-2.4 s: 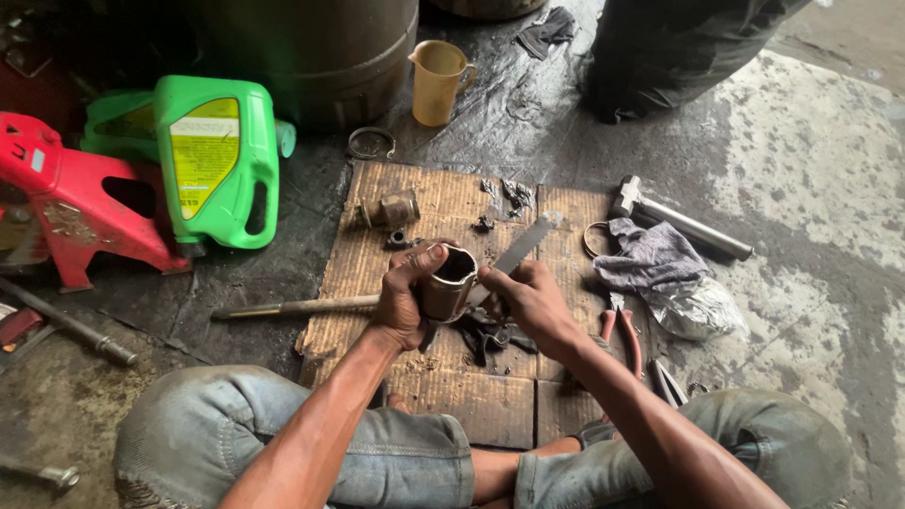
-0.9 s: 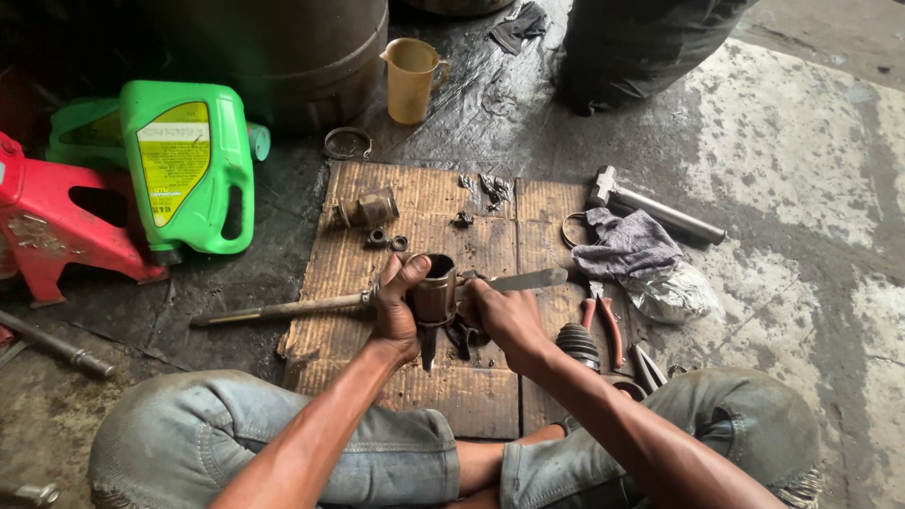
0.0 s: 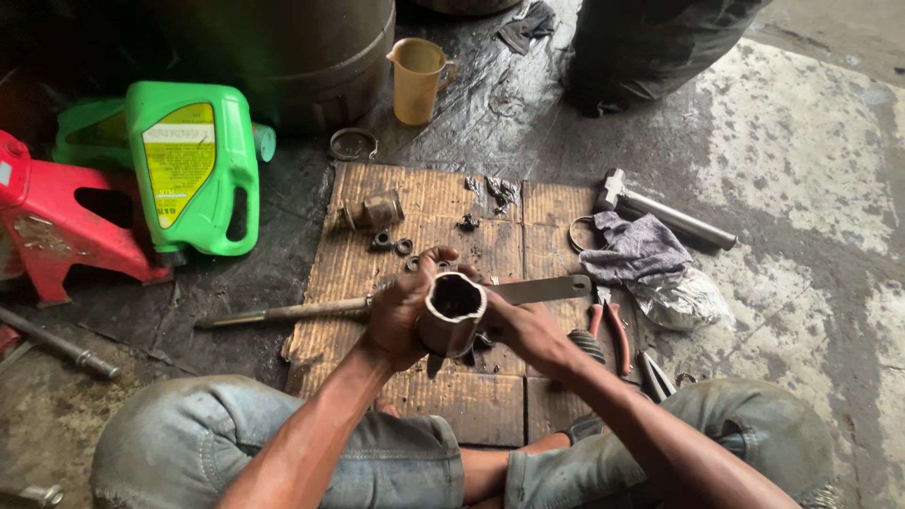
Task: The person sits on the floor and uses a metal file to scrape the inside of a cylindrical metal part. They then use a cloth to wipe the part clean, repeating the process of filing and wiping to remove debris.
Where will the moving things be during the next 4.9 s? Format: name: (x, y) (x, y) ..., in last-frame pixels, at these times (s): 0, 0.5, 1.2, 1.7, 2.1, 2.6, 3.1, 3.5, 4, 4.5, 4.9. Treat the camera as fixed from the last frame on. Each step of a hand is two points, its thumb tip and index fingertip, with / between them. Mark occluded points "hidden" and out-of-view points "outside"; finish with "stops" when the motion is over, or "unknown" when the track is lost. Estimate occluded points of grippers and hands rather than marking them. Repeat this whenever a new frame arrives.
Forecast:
cylindrical metal joint housing with splined shaft: (451, 317) (465, 301) (441, 276) (467, 311) (492, 324) (494, 316) (500, 331) (506, 329) (428, 282) (440, 284) (448, 280)
flat metal file: (534, 290) (520, 283) (525, 284) (534, 275) (523, 266) (515, 263) (513, 266) (491, 254) (539, 246) (503, 270) (506, 281)
left hand: (424, 257)/(455, 251) (449, 251)/(479, 282) (465, 288)/(438, 267) (462, 349)/(476, 296) (495, 380)/(519, 299) (507, 356)/(470, 265) (505, 373)/(488, 261) (503, 367)/(473, 235) (436, 266)/(434, 257) (456, 275)/(457, 277) (446, 272)/(456, 264)
right hand: (487, 295)/(468, 304) (488, 294)/(471, 298) (488, 285)/(481, 300) (501, 292)/(482, 287) (496, 316)/(493, 306) (499, 286)/(493, 285) (490, 298)/(487, 274) (488, 301)/(481, 288) (507, 262)/(507, 259) (475, 296)/(476, 300) (468, 305)/(466, 301)

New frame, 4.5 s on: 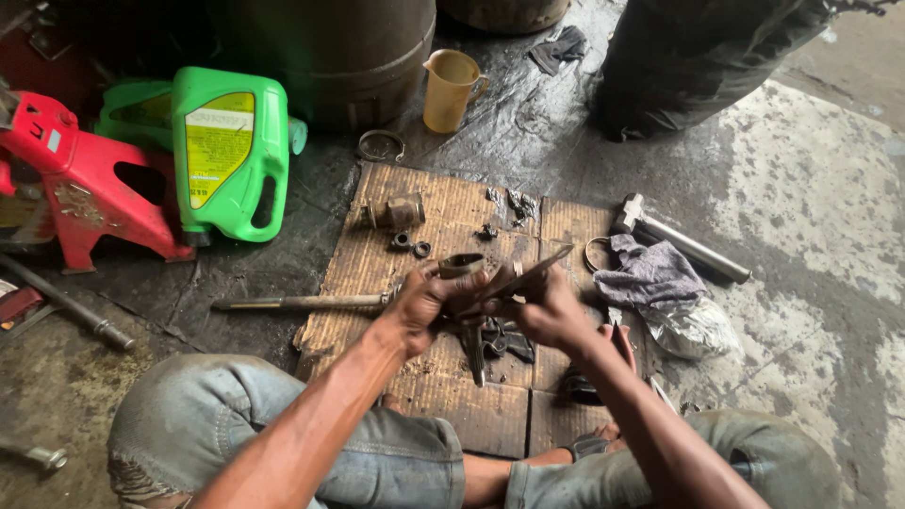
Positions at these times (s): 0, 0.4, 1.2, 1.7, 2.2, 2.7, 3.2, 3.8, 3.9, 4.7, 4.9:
cylindrical metal joint housing with splined shaft: (462, 286) (470, 283) (464, 274) (463, 272) (454, 268) (496, 303) (523, 342) (513, 327) (513, 325) (473, 274) (455, 271)
flat metal file: (523, 279) (528, 288) (472, 344) (583, 266) (539, 288) (557, 263) (525, 270) (539, 262) (540, 262) (544, 270) (540, 288)
left hand: (480, 278)/(478, 280) (470, 274)/(478, 268) (481, 280)/(473, 277) (474, 271)/(460, 261) (481, 275)/(438, 261) (520, 337)/(505, 261) (535, 387)/(509, 230) (520, 368)/(499, 225) (526, 363)/(497, 220) (490, 294)/(462, 242) (486, 284)/(436, 253)
right hand: (493, 301)/(493, 305) (488, 309)/(487, 305) (462, 330)/(467, 321) (539, 275)/(543, 264) (510, 265)/(511, 276) (527, 263)/(514, 278) (514, 293)/(510, 295) (509, 286)/(507, 285) (518, 281)/(517, 278) (515, 277)/(514, 299) (513, 287)/(507, 302)

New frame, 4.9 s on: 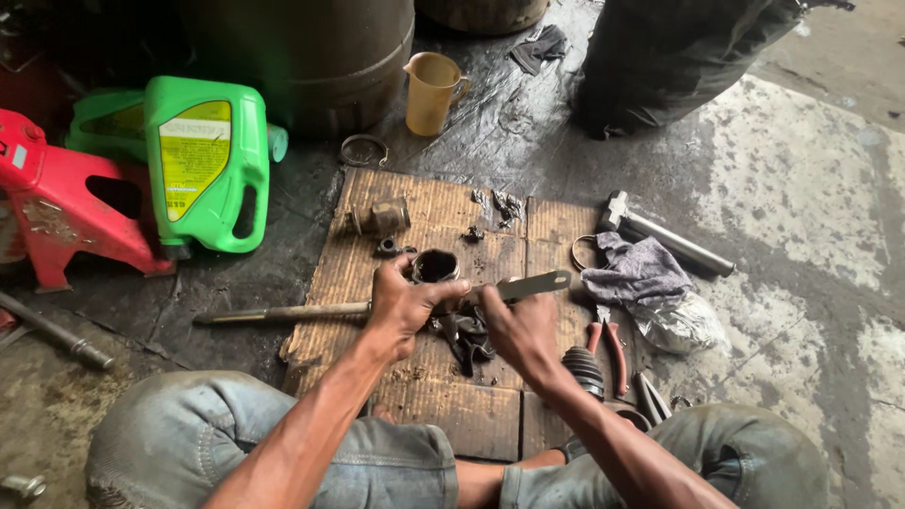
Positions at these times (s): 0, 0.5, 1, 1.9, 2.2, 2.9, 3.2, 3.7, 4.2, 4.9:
cylindrical metal joint housing with splined shaft: (436, 274) (432, 280) (425, 281) (420, 283) (420, 283) (429, 282) (437, 281) (444, 273) (452, 294) (429, 285)
flat metal file: (522, 287) (526, 271) (525, 280) (503, 329) (509, 328) (514, 317) (530, 278) (531, 272) (529, 271) (505, 297)
left hand: (467, 286)/(417, 257) (465, 288)/(408, 276) (460, 280)/(406, 265) (461, 266)/(404, 279) (463, 269)/(378, 277) (475, 272)/(411, 275) (478, 277)/(417, 264) (475, 285)/(449, 256) (418, 260)/(469, 271) (400, 240)/(440, 257)
right hand: (495, 288)/(490, 303) (498, 282)/(486, 299) (497, 286)/(489, 298) (463, 300)/(471, 311) (473, 301)/(465, 311) (475, 296)/(478, 318) (492, 275)/(487, 306) (498, 269)/(484, 299) (487, 276)/(487, 308) (517, 299)/(527, 311)

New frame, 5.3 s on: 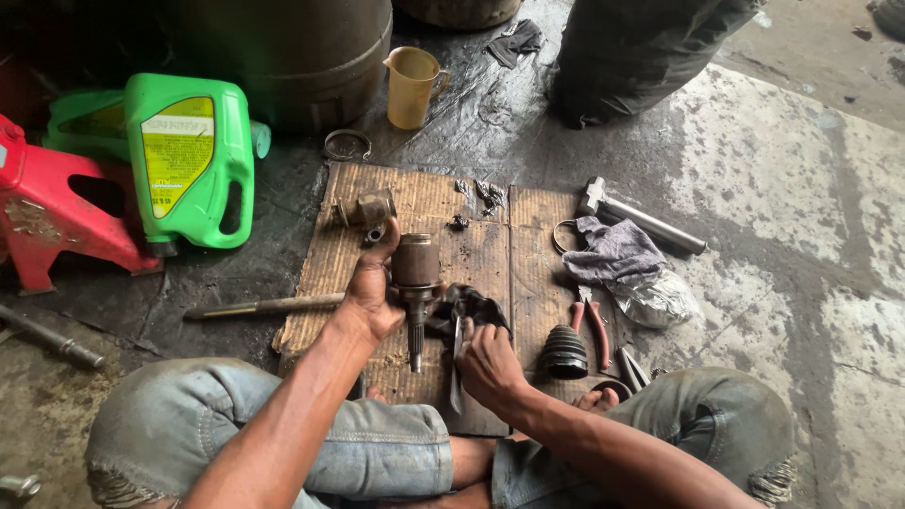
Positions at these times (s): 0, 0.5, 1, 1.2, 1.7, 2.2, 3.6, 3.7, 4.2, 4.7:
cylindrical metal joint housing with splined shaft: (416, 269) (413, 271) (416, 280) (414, 280) (413, 277) (408, 277) (450, 294) (459, 272) (404, 249) (423, 255)
flat metal file: (457, 365) (461, 385) hidden hidden hidden hidden hidden hidden (540, 339) (462, 276)
greasy black rag: (468, 311) (468, 311) (461, 320) (461, 326) (455, 325) (460, 333) stops
left hand: (388, 224)/(422, 243) (389, 228)/(420, 244) (398, 234)/(424, 252) (394, 236)/(420, 252) (390, 230)/(416, 246) (386, 232)/(415, 249) (425, 244)/(464, 287) (464, 294)/(466, 320) (445, 298)/(430, 294) (443, 307)/(439, 313)
right hand: (474, 357)/(475, 325) (452, 359)/(488, 357) (488, 348)/(492, 332) (480, 369)/(485, 361) (464, 333)/(480, 336) (476, 351)/(481, 348) (453, 292)/(465, 285) (461, 277)/(471, 289) (486, 296)/(492, 292) (469, 279)/(475, 283)

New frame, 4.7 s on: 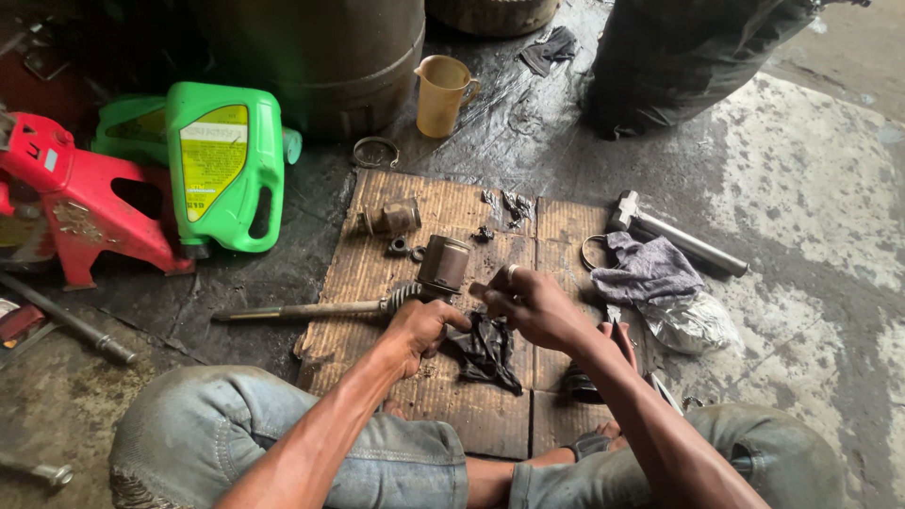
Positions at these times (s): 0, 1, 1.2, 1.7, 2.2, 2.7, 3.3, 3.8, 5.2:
cylindrical metal joint housing with splined shaft: (443, 269) (459, 278) (460, 285) (465, 281) (455, 278) (459, 290) (466, 301) (472, 312) (468, 342)
flat metal file: (482, 293) (476, 300) (473, 304) (491, 294) (512, 274) (482, 290) (486, 284) (493, 302) (542, 294)
left hand: (461, 323)/(457, 328) (454, 330)/(451, 332) (441, 331)/(441, 329) (443, 329)/(443, 323) (409, 308)/(412, 309) (413, 279)/(413, 295) (421, 284)/(423, 285) (440, 291)/(425, 296) (468, 328)/(463, 304)
right hand: (488, 297)/(495, 300) (477, 305)/(489, 302) (476, 301)/(490, 306) (481, 302)/(492, 304) (500, 293)/(507, 287) (479, 301)/(485, 299) (480, 304)/(496, 306) (472, 320)/(487, 318) (523, 295)/(523, 300)

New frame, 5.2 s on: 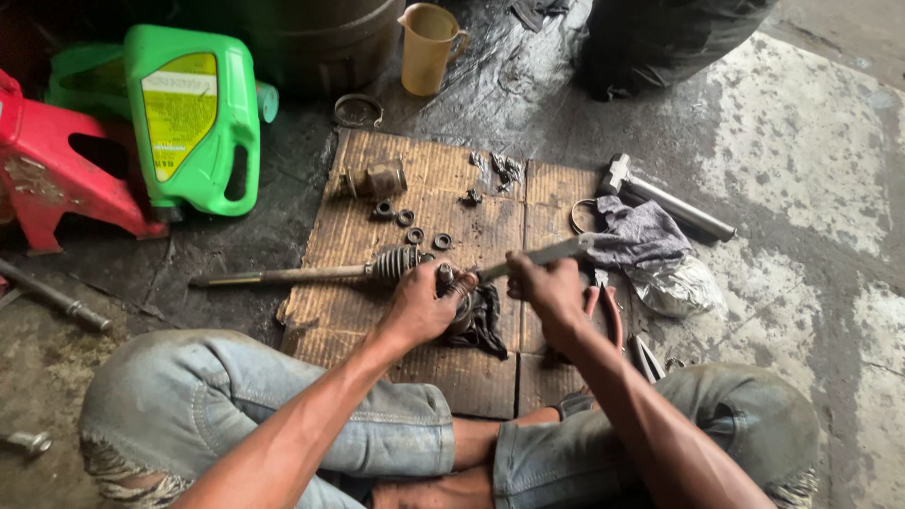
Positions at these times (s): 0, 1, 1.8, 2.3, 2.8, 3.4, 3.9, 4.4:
cylindrical metal joint housing with splined shaft: (458, 307) (445, 314) (442, 314) (418, 322) (423, 326) (421, 290) (432, 298) (420, 309)
flat metal file: (533, 257) (502, 289) (492, 281) (477, 278) (479, 264) (505, 257) (503, 259) (502, 244)
left hand: (457, 292)/(452, 269) (436, 232)/(443, 261) (427, 236)/(437, 271) (441, 240)/(427, 273) (434, 225)/(411, 261) (426, 230)/(414, 235) (440, 241)/(428, 246) (400, 238)/(379, 256)
right hand: (514, 258)/(514, 263) (466, 284)/(469, 277) (453, 286)/(454, 280) (441, 290)/(442, 290) (442, 275)/(440, 270) (467, 263)/(468, 255) (462, 266)/(462, 261) (471, 252)/(470, 253)

